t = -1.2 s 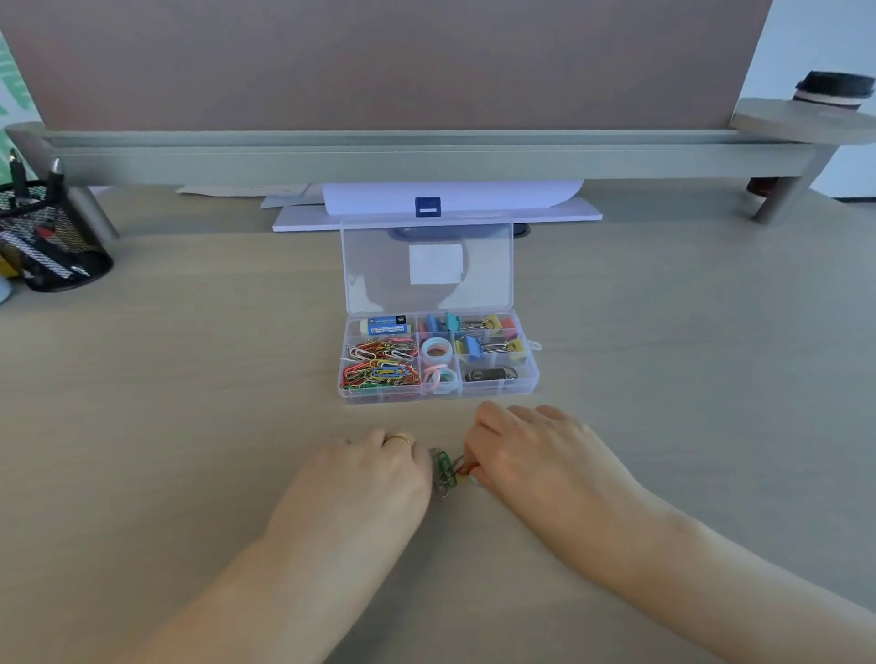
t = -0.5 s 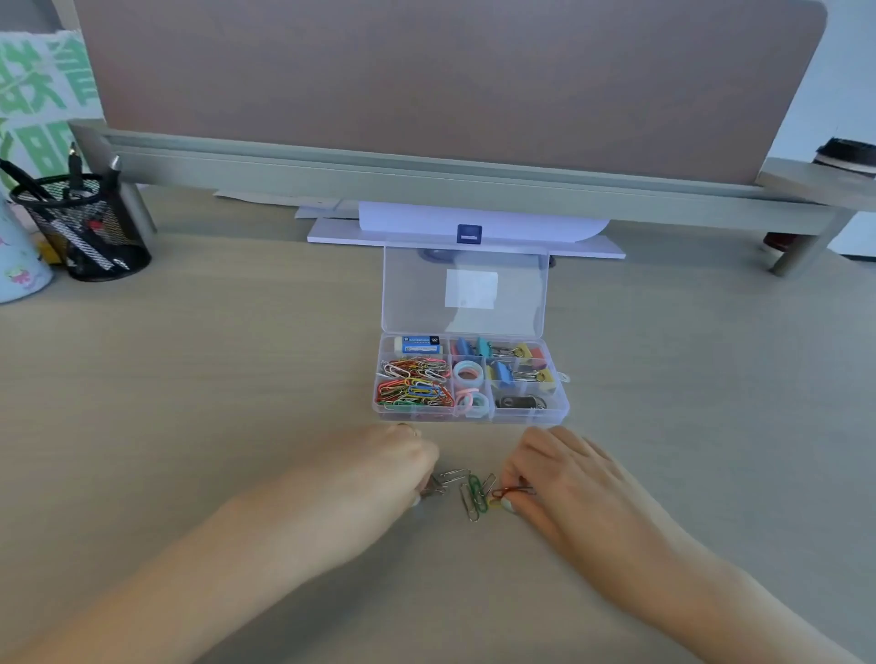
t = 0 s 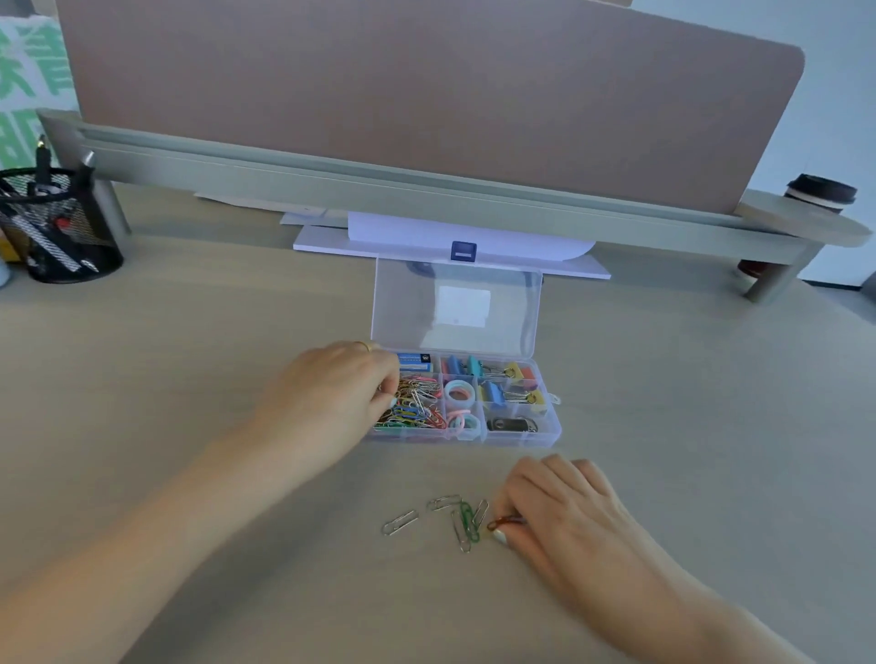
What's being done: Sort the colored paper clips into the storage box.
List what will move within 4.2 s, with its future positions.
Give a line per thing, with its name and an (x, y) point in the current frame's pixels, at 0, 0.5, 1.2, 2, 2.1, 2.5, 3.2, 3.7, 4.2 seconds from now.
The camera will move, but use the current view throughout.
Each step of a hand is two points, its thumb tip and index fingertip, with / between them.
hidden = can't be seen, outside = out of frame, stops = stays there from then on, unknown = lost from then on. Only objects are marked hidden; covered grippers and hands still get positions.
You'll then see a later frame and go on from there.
red and yellow paper clips: (497, 524) (407, 370) hidden hidden hidden hidden hidden hidden hidden
bunch of green and silver paper clips: (467, 524) (467, 524) (467, 524) (467, 524) (467, 524) (469, 518) (457, 515) (442, 502) (402, 388)
silver paper clip: (400, 522) (400, 522) (400, 522) (421, 512) (426, 506) (442, 502) stops
left hand: (390, 377)/(392, 383) (372, 376)/(386, 377) (389, 383)/(401, 375) (410, 494)/(408, 501) (419, 490)/(418, 498) (478, 506)/(463, 476) (457, 497)/(461, 501) (444, 485)/(439, 502) (399, 375)/(408, 380)
right hand: (501, 517)/(506, 525) (408, 361)/(407, 361) (472, 426)/(444, 430) (486, 525)/(469, 493) (493, 527)/(475, 505) (484, 526)/(474, 503) (479, 517)/(474, 516) (475, 490)/(471, 491) (479, 505)/(484, 510)

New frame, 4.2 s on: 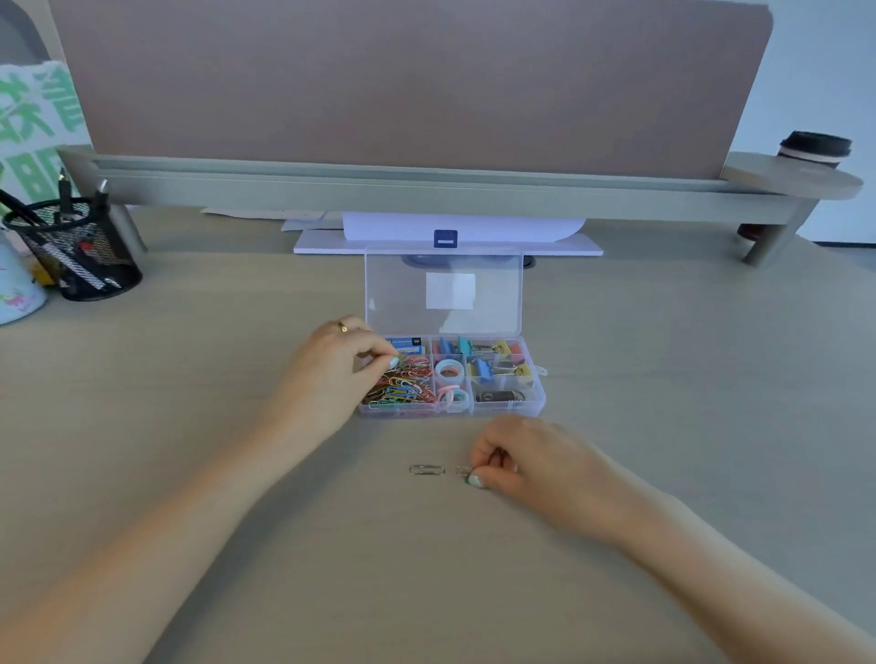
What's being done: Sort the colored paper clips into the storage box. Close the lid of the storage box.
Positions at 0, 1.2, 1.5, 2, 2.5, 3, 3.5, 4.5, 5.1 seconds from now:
clear plastic storage box lid: (443, 293) (443, 293) (443, 293) (443, 293) (443, 293) (443, 293) (449, 297) (458, 376) (455, 380)
silver paper clip: (427, 470) (427, 470) (427, 470) (418, 483) (410, 386) hidden hidden hidden hidden
left hand: (389, 356)/(398, 360) (375, 348)/(395, 346) (379, 348)/(395, 347) (365, 340)/(383, 344) (370, 340)/(385, 346) (362, 338)/(383, 335) (339, 298)/(375, 300) (458, 406)/(456, 348) (461, 421)/(439, 397)
right hand: (465, 466)/(470, 470) (422, 430)/(410, 415) (422, 479)/(412, 459) (417, 459)/(426, 455) (419, 387)/(421, 399) (420, 309)/(421, 328) (498, 284)/(529, 228) (475, 425)/(455, 417) (484, 427)/(477, 382)

